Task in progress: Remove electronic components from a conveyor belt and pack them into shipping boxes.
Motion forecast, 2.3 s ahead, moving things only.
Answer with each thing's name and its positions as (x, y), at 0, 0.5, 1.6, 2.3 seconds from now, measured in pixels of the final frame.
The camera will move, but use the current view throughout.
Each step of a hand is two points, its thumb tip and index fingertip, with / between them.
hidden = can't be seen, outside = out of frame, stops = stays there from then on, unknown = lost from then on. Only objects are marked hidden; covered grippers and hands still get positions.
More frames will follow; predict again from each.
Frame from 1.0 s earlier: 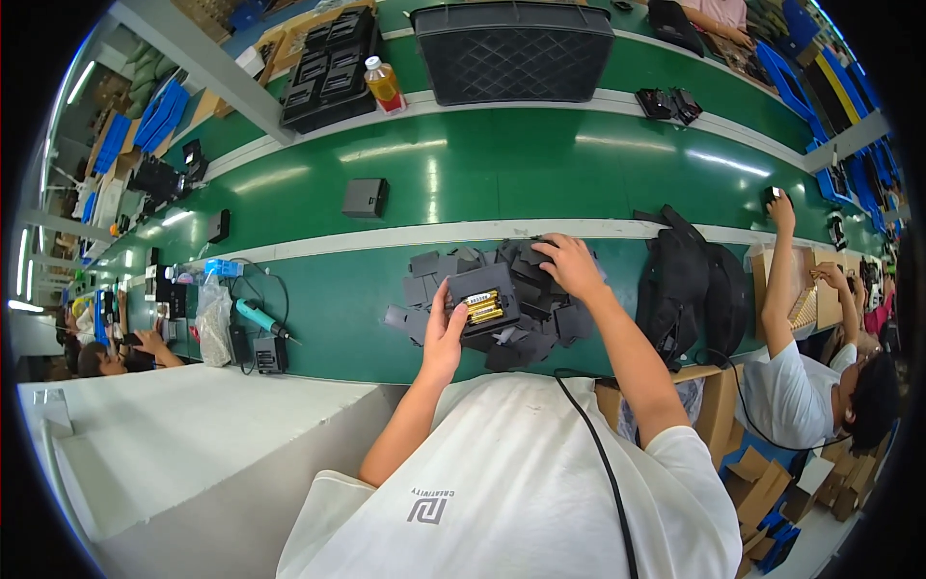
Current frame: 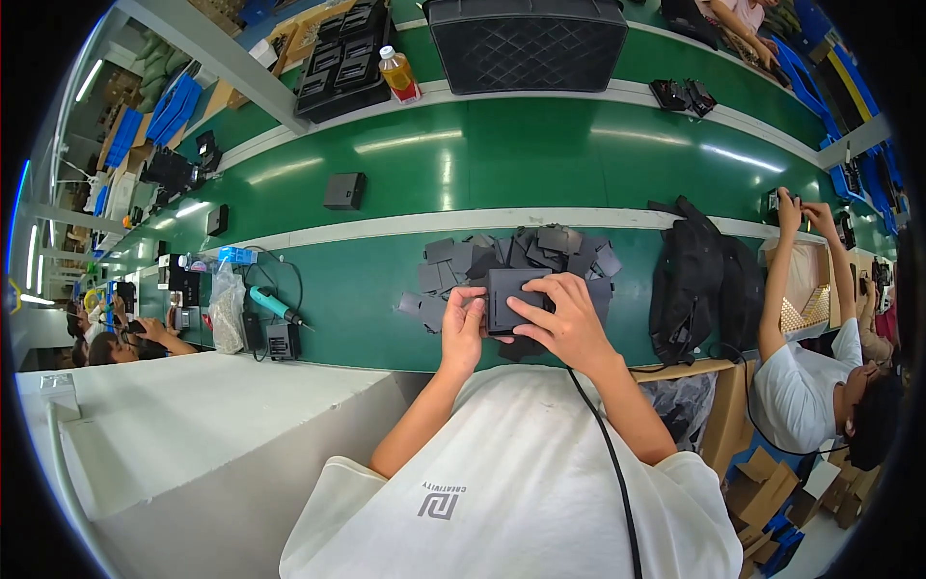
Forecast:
black plastic device with battery compartment: (518, 301) (514, 308) (553, 261) (431, 138)
blue plastic stool: hidden hidden (572, 547) (463, 535)
left hand: (480, 298)/(482, 293) (496, 313)/(486, 300) (533, 247)/(531, 233) (420, 142)/(423, 138)
right hand: (523, 328)/(516, 304) (522, 334)/(522, 301) (578, 426)/(572, 419) (472, 513)/(482, 510)

